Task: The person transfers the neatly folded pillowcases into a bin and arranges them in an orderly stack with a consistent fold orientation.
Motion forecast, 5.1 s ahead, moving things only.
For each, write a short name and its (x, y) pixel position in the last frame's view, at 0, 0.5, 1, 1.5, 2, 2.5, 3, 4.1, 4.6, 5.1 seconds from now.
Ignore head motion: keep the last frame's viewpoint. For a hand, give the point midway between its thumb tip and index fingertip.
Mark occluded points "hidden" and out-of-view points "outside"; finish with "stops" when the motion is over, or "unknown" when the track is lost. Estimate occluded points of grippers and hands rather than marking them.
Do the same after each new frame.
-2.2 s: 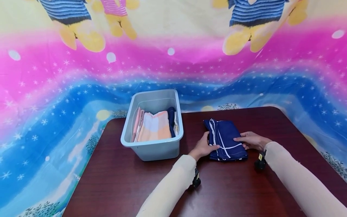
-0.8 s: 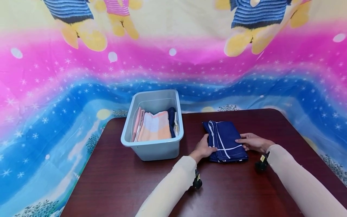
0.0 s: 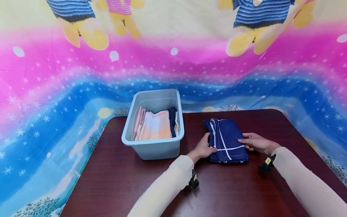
folded navy pillowcase with white stripes: (227, 140) (226, 140) (226, 139) (224, 139) (224, 139) (223, 138) (224, 137) (220, 133) (220, 130) (214, 128)
left hand: (216, 141) (216, 140) (214, 140) (213, 140) (213, 139) (211, 139) (211, 137) (207, 133) (207, 130) (200, 126)
right hand: (239, 140) (238, 139) (238, 138) (237, 137) (238, 137) (238, 137) (239, 134) (236, 128) (235, 125) (228, 122)

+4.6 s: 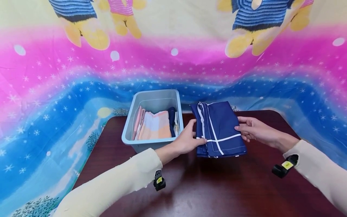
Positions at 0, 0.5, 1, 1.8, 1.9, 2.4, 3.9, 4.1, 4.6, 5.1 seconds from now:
folded navy pillowcase with white stripes: (219, 129) (213, 127) (207, 124) (192, 119) (190, 119) (182, 118) (167, 115) (165, 115) (161, 112) (157, 111)
left hand: (206, 129) (200, 125) (192, 122) (179, 119) (178, 119) (169, 118) (154, 117) (152, 116) (148, 113) (145, 111)
right hand: (234, 124) (227, 121) (222, 117) (209, 113) (207, 113) (199, 113) (185, 111) (183, 110) (179, 107) (174, 107)

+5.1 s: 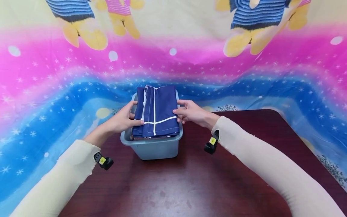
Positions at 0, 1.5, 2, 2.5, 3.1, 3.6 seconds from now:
folded navy pillowcase with white stripes: (156, 111) (154, 115) (154, 118) (154, 119) (154, 119) hidden
left hand: (143, 111) (144, 115) (144, 118) (144, 119) (142, 120) unknown
right hand: (173, 107) (169, 110) (169, 111) stops

